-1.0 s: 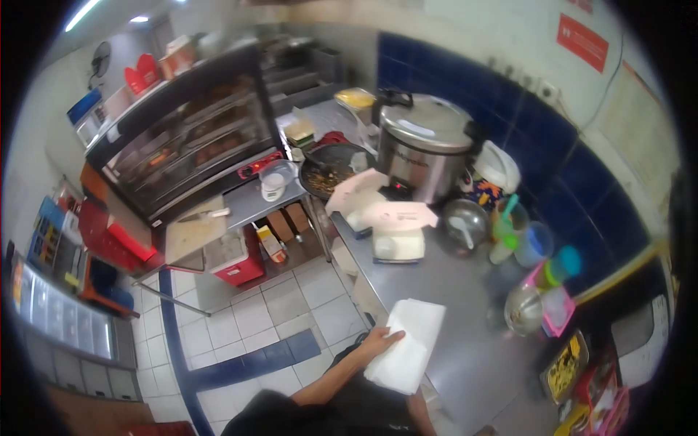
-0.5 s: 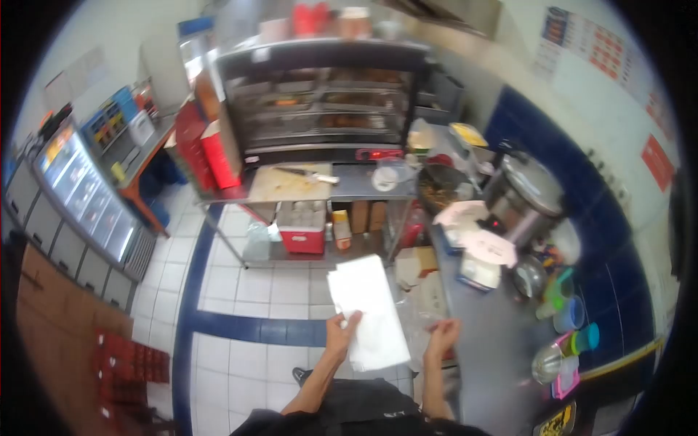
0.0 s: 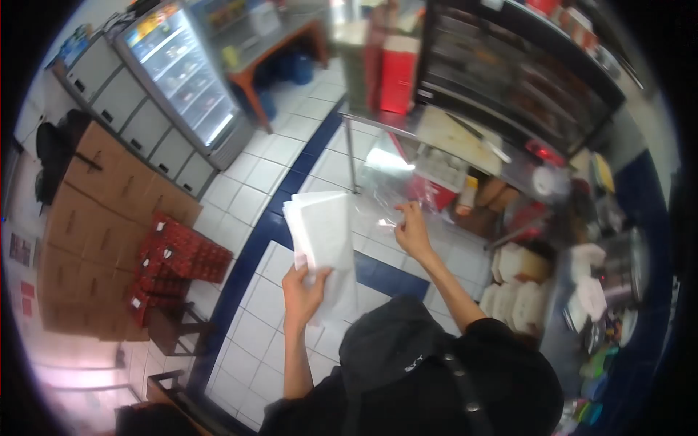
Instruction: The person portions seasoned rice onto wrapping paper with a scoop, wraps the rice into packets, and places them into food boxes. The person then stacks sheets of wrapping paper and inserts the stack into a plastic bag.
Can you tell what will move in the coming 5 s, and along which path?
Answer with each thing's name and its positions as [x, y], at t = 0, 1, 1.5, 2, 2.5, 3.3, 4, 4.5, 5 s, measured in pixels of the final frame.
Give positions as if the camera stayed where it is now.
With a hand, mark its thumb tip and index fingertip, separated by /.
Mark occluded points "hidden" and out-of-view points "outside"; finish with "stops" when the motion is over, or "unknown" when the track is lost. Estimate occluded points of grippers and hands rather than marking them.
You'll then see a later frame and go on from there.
stack of white wrapping paper: [324, 256] [243, 81] [252, 30] [249, 16] [247, 4] outside outside hidden hidden
clear plastic bag: [382, 199] [266, 51] [268, 14] [250, 7] outside outside outside hidden hidden
left hand: [325, 268]/[317, 265] [250, 94]/[249, 95] [254, 38]/[256, 40] [249, 22]/[250, 23] [251, 12]/[251, 12] outside outside [257, 26]/[253, 30] [253, 107]/[247, 115]
right hand: [399, 225]/[397, 205] [249, 66]/[252, 68] [268, 26]/[267, 23] [262, 11]/[259, 9] [247, 7]/[242, 7] outside [249, 12]/[247, 12] [251, 54]/[254, 56] [232, 67]/[236, 71]

